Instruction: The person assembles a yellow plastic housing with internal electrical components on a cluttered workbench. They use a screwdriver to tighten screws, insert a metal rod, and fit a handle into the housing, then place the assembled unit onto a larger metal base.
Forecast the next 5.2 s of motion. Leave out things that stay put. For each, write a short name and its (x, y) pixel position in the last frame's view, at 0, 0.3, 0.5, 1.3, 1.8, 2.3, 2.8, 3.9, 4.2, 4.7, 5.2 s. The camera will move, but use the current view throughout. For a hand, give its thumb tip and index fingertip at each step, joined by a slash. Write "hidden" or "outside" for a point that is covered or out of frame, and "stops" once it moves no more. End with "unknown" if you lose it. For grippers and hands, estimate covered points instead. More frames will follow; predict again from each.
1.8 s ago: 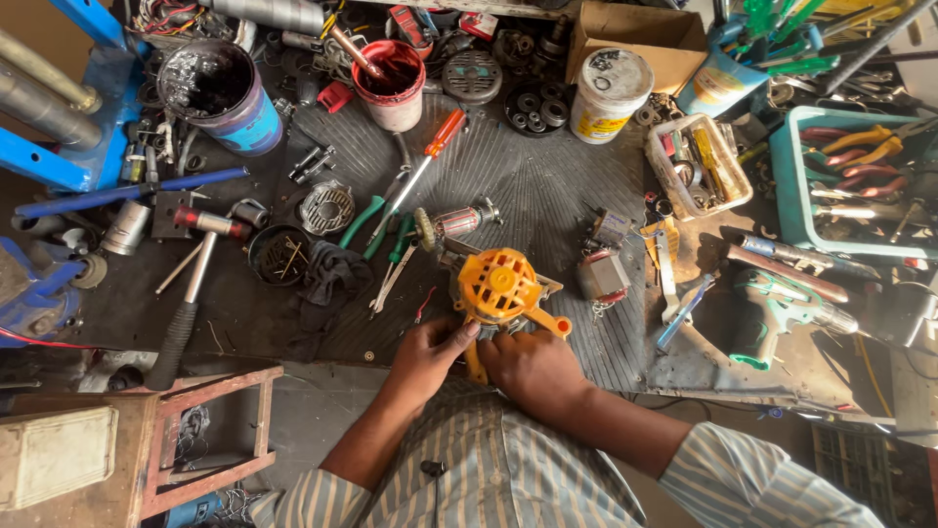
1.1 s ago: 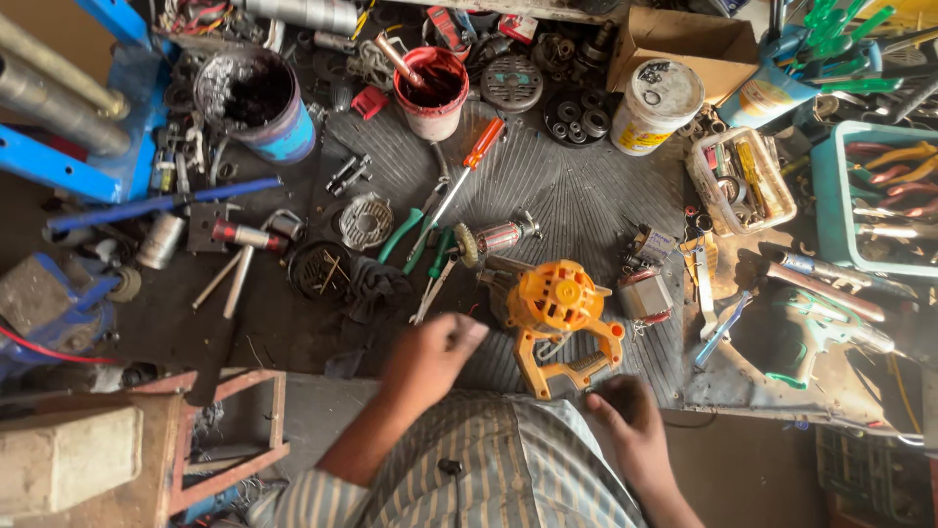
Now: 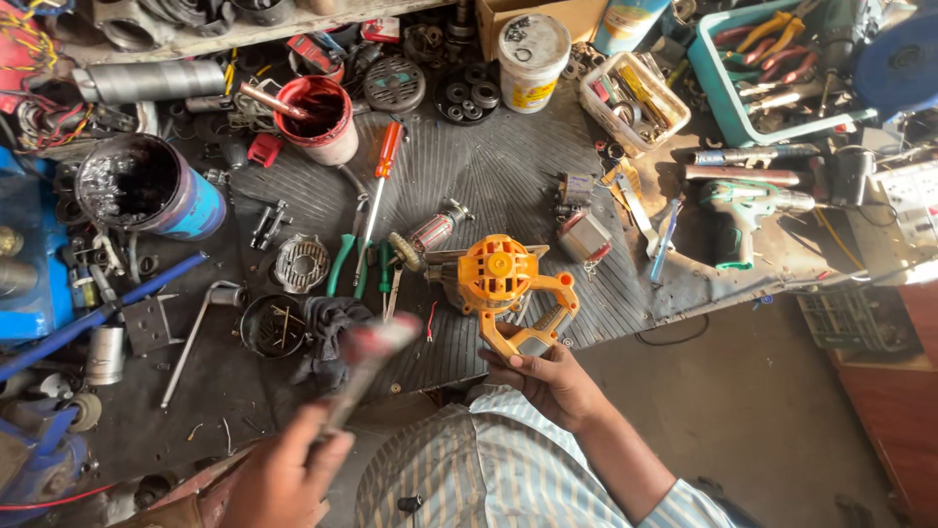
yellow power saw housing: (506, 286) (499, 284) (495, 279) (515, 280) (539, 270) (528, 275) (511, 287) (490, 285) (491, 282) (496, 278) (497, 270)
red-headed mallet with black grip: (353, 384) (441, 408) (445, 385) (203, 373) (190, 369) (190, 387) stops
left hand: (343, 442)/(343, 405) (405, 457)/(415, 420) (410, 434)/(436, 386) (232, 407)/(199, 379) (229, 377)/(211, 360) (285, 324)/(278, 320) (468, 351)/(461, 349) (480, 336)/(478, 317) (483, 338)/(481, 319) (400, 336)/(395, 329) (380, 198)/(357, 192)
right hand: (516, 358)/(500, 327) (510, 354)/(496, 329) (509, 352)/(494, 327) (546, 341)/(520, 331) (578, 314)/(555, 310) (561, 321)/(544, 313) (545, 331)/(527, 314) (526, 323)/(515, 315) (528, 320)/(516, 309) (539, 300)/(524, 293) (545, 286)/(540, 300)

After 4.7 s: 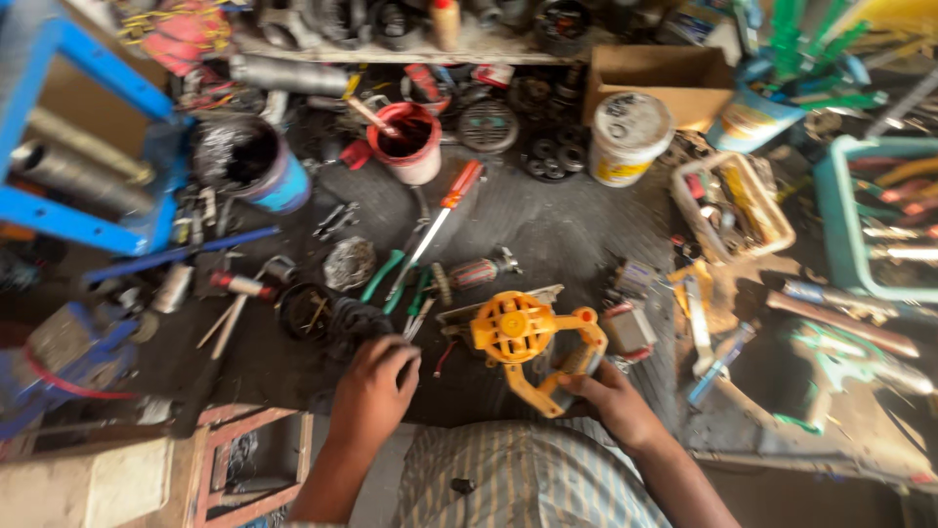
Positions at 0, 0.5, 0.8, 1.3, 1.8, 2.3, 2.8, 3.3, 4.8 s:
long screwdriver with orange-red handle: (440, 220) (441, 216) (435, 199) (445, 362) (460, 377) (464, 414) (529, 363) (515, 368) hidden
left hand: (416, 360)/(413, 351) (445, 224)/(426, 212) (429, 203)/(417, 202) (482, 366)/(483, 359) (496, 369)/(497, 362) (499, 394)/(494, 382) (504, 372)/(527, 356) (497, 370)/(525, 328) (510, 341)/(533, 351)
right hand: (566, 374)/(556, 360) (577, 362)/(570, 373) (604, 381)/(593, 384) (598, 367)/(595, 360) (589, 371)/(584, 366) (583, 374)/(580, 371) (582, 384)/(582, 320) (492, 368)/(535, 332) (537, 383)/(521, 362)

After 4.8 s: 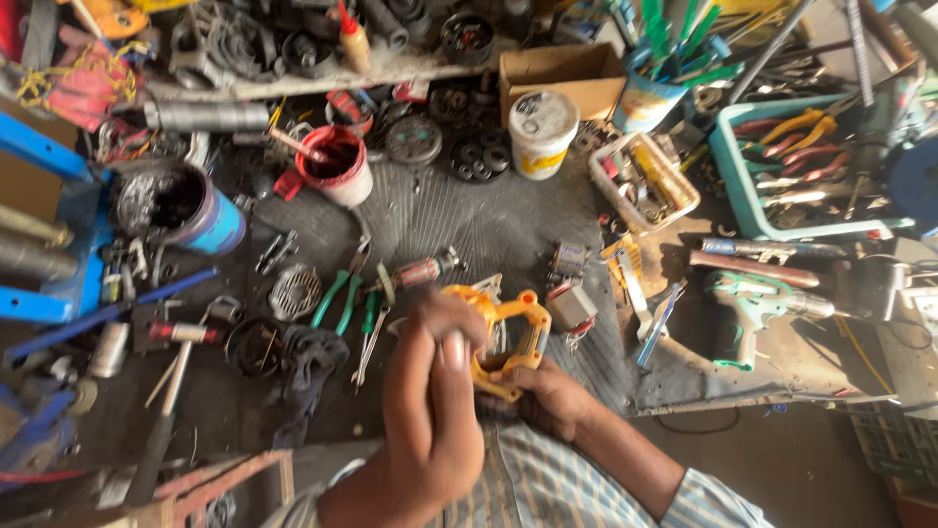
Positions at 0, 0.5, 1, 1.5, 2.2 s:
left hand: (442, 324)/(469, 332) (510, 365)/(512, 393) (481, 378)/(503, 411) (442, 334)/(464, 348) (459, 365)/(444, 393)
right hand: (501, 375)/(484, 359) (502, 366)/(484, 354) (500, 370)/(483, 356) (502, 360)/(487, 354) (508, 303)/(506, 302)

